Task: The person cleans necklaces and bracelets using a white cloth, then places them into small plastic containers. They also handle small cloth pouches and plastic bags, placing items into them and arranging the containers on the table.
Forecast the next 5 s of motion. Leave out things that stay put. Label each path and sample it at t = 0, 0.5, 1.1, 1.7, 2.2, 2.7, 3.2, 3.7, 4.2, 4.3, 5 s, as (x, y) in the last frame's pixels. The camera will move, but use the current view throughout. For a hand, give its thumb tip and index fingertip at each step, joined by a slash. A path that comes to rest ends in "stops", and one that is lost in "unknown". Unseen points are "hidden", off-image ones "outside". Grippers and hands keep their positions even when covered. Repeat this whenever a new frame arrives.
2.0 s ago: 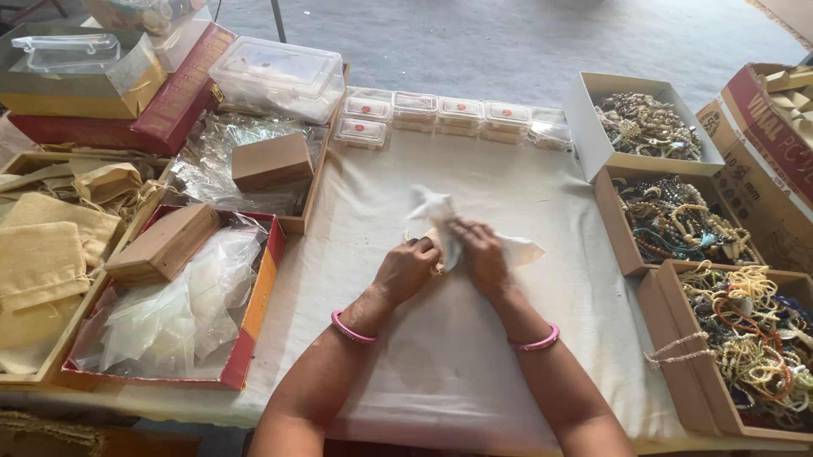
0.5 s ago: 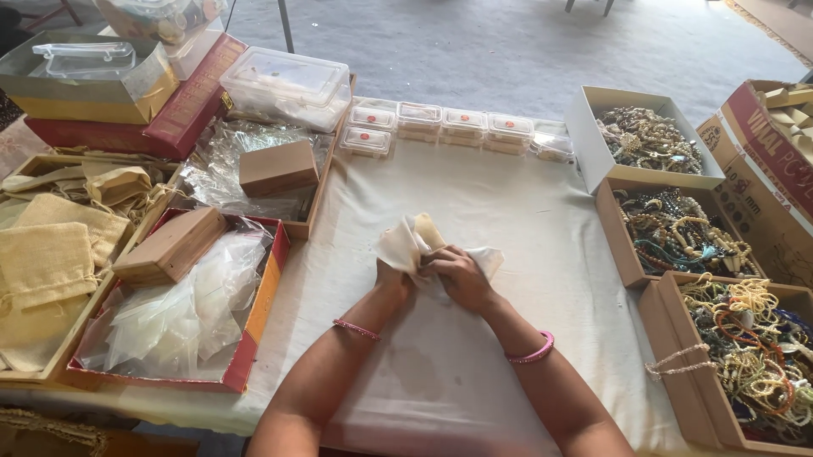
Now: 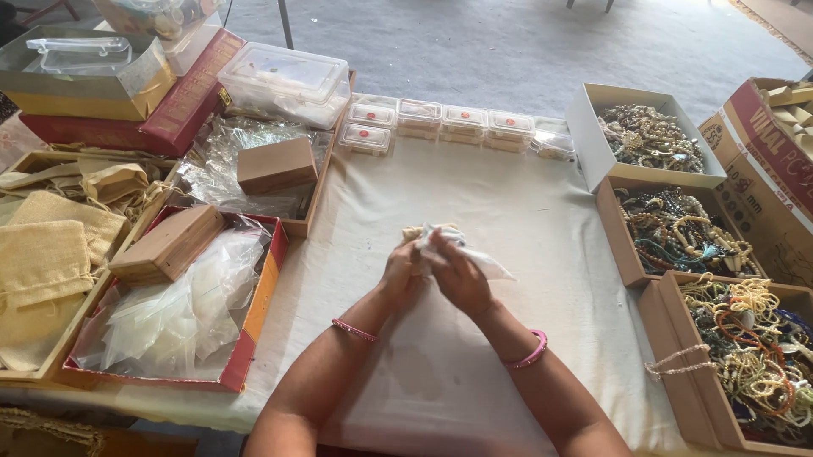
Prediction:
white cleaning cloth: (460, 254) (447, 251) (434, 244) (458, 241) (437, 237) (418, 258) (420, 238) (437, 244) (459, 243) (526, 255) (460, 325)
beige drawstring pouch: (419, 237) (423, 240) (420, 256) (427, 240) (425, 257) (424, 239) (421, 255) (431, 264) (434, 249) (438, 247) (448, 240)
left hand: (420, 237)/(439, 230) (396, 232)/(422, 220) (415, 232)/(435, 230) (403, 228)/(429, 222) (415, 233)/(437, 233) (396, 231)/(423, 220) (412, 228)/(438, 237) (440, 268)/(437, 265) (429, 258)/(427, 244) (432, 260)/(427, 242) (270, 311)/(242, 297)
right hand: (432, 260)/(429, 250) (425, 279)/(412, 260) (436, 256)/(428, 225) (441, 265)/(431, 258) (444, 256)/(434, 229) (423, 273)/(415, 265) (439, 251)/(430, 227) (441, 255)/(432, 241) (468, 248)/(456, 235) (491, 236)/(496, 222) (463, 248)/(449, 231)

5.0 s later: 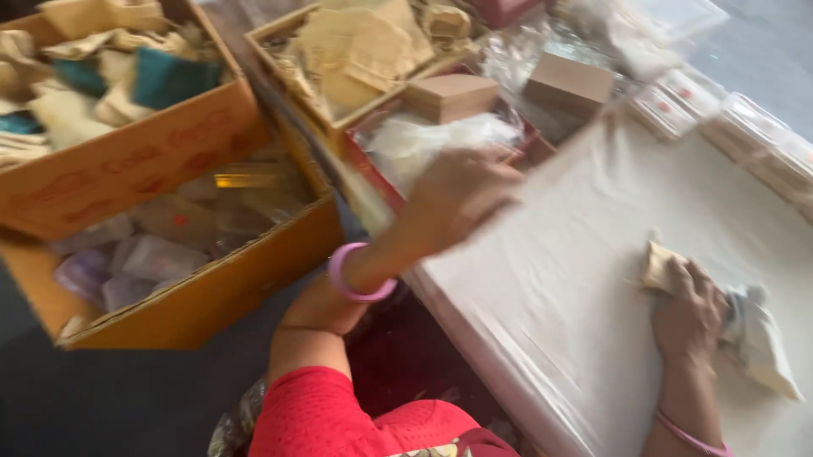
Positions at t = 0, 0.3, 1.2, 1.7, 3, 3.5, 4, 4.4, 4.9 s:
beige drawstring pouch: (666, 269) (649, 259) (650, 260) (659, 270) (665, 278) (664, 291) (739, 297) (729, 294) (718, 298)
small clear plastic container with red sticker: hidden hidden hidden hidden hidden (422, 220) (655, 263) (654, 256) (663, 284)
left hand: (515, 200)/(509, 174) (238, 199)/(218, 179) (254, 246)/(237, 211) (268, 218)/(234, 211) (285, 192)/(298, 184) (387, 202)/(394, 175) (664, 236)/(661, 220) (637, 277)/(657, 231) (638, 304)/(688, 243)
right hand: (676, 288)/(675, 262) (657, 282)/(658, 260) (659, 281)/(661, 260) (666, 292)/(666, 263) (669, 298)/(672, 266) (682, 308)/(670, 284) (747, 316)/(769, 294) (750, 306)/(751, 293) (738, 305)/(736, 296)

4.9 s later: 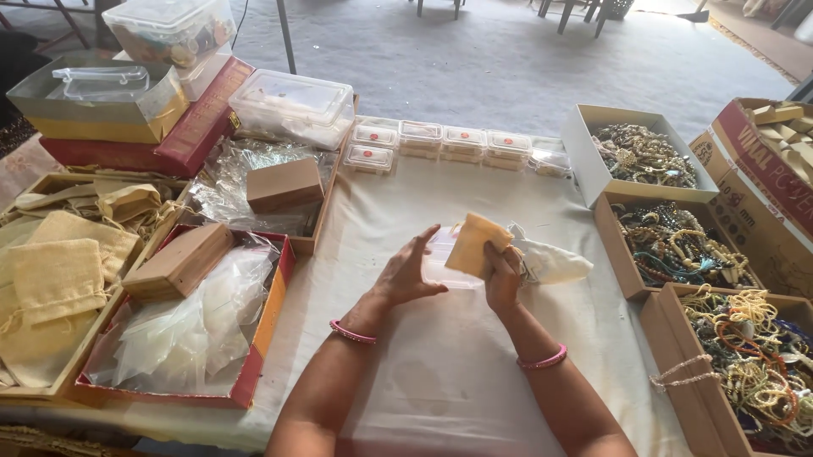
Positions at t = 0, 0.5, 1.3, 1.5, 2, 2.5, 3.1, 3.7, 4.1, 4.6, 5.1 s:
beige drawstring pouch: (479, 246) (455, 262) (450, 276) (454, 278) stops
small clear plastic container with red sticker: (447, 263) (459, 271) stops
left hand: (445, 289)/(435, 228) (450, 264)/(434, 233) (443, 270)/(446, 260) (447, 282)/(448, 275) (444, 278)/(440, 274) (456, 296)/(444, 278) (449, 283)/(448, 261) (453, 288)/(451, 275) (451, 283)/(444, 272) (448, 294)/(437, 293) (439, 297)/(437, 274)
right hand: (490, 243)/(485, 238) (464, 259)/(459, 252) (463, 280)/(462, 273) (451, 290)/(464, 274) (460, 290)/(468, 276) (453, 295)/(454, 274) (472, 273)/(481, 268) (474, 285)/(467, 262) (480, 283)/(470, 272) (461, 296)/(458, 284) (455, 302)/(477, 273)

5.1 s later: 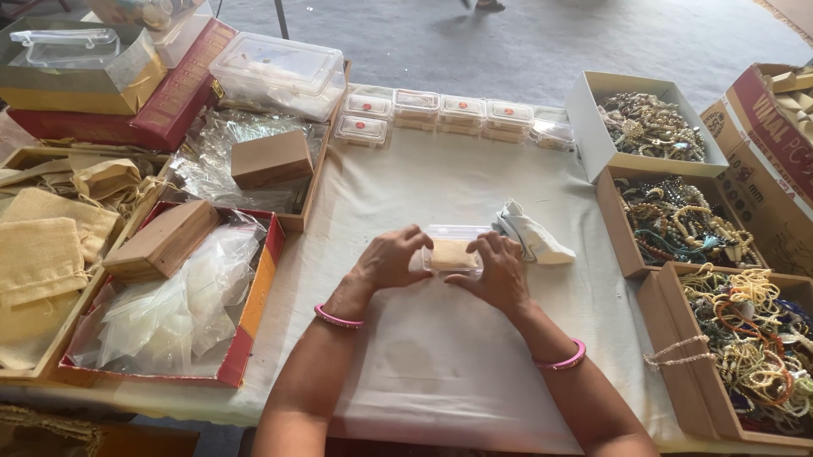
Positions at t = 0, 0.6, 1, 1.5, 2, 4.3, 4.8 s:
small clear plastic container with red sticker: (453, 251) (454, 250) (452, 250) (451, 254) (448, 258) (353, 89) (362, 93)
right hand: (447, 278)/(470, 249) (464, 269)/(474, 259) (463, 267)/(473, 260) (449, 281)/(462, 250) (453, 284)/(458, 258) (386, 102)/(384, 88) (378, 108)/(378, 94)

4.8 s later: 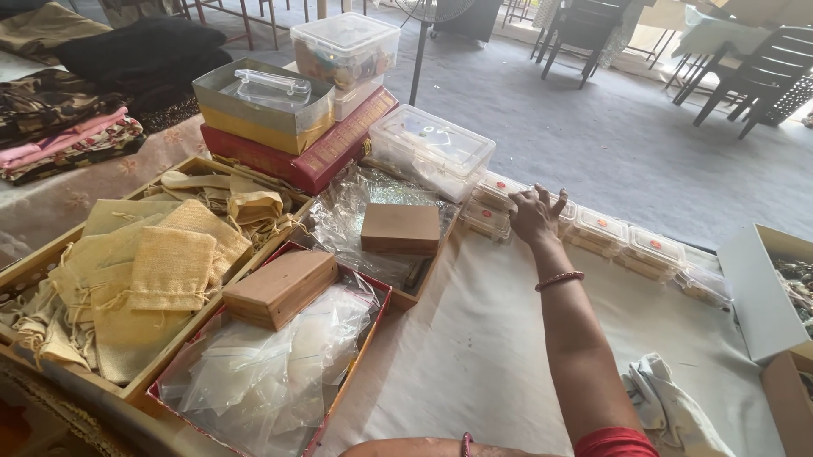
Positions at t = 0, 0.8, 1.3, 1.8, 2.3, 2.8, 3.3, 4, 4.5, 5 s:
white cleaning cloth: (671, 406) (671, 406) (671, 406) (671, 406) (671, 406) (671, 406) (671, 406) (671, 406) (671, 406) (689, 434)
small clear plastic container with red sticker: (500, 193) (534, 216) stops
silvery white beaded necklace: hidden hidden hidden hidden hidden hidden outside outside (641, 434) (600, 403)
right hand: (508, 208)/(511, 194) (752, 362)/(774, 327) outside outside outside outside outside outside (707, 428)/(703, 406) (655, 408)/(656, 380)

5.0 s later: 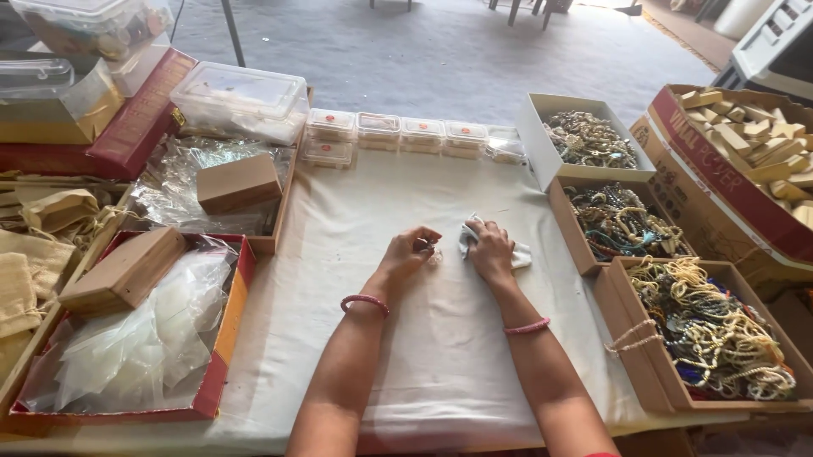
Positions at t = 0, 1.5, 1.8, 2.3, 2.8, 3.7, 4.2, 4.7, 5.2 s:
white cleaning cloth: (495, 248) (477, 251) (526, 255) (518, 247) (518, 247) (518, 247) (518, 247) (516, 253) (441, 255)
silvery white beaded necklace: (432, 251) (425, 258) (428, 259) (427, 255) (422, 246) (427, 249) (434, 249) (478, 255) (409, 256)
left hand: (432, 250)/(438, 236) (408, 258)/(409, 240) (408, 251)/(414, 229) (423, 249)/(428, 231) (414, 229)/(418, 224) (407, 225)/(411, 237) (436, 252)/(431, 250) (480, 228)/(474, 232) (406, 252)/(398, 249)
right hand: (471, 240)/(468, 221) (456, 249)/(447, 246) (477, 239)/(481, 219) (443, 242)/(437, 235) (457, 233)/(449, 227) (461, 238)/(466, 229) (452, 245)/(455, 234) (493, 243)/(500, 219) (441, 262)/(428, 254)

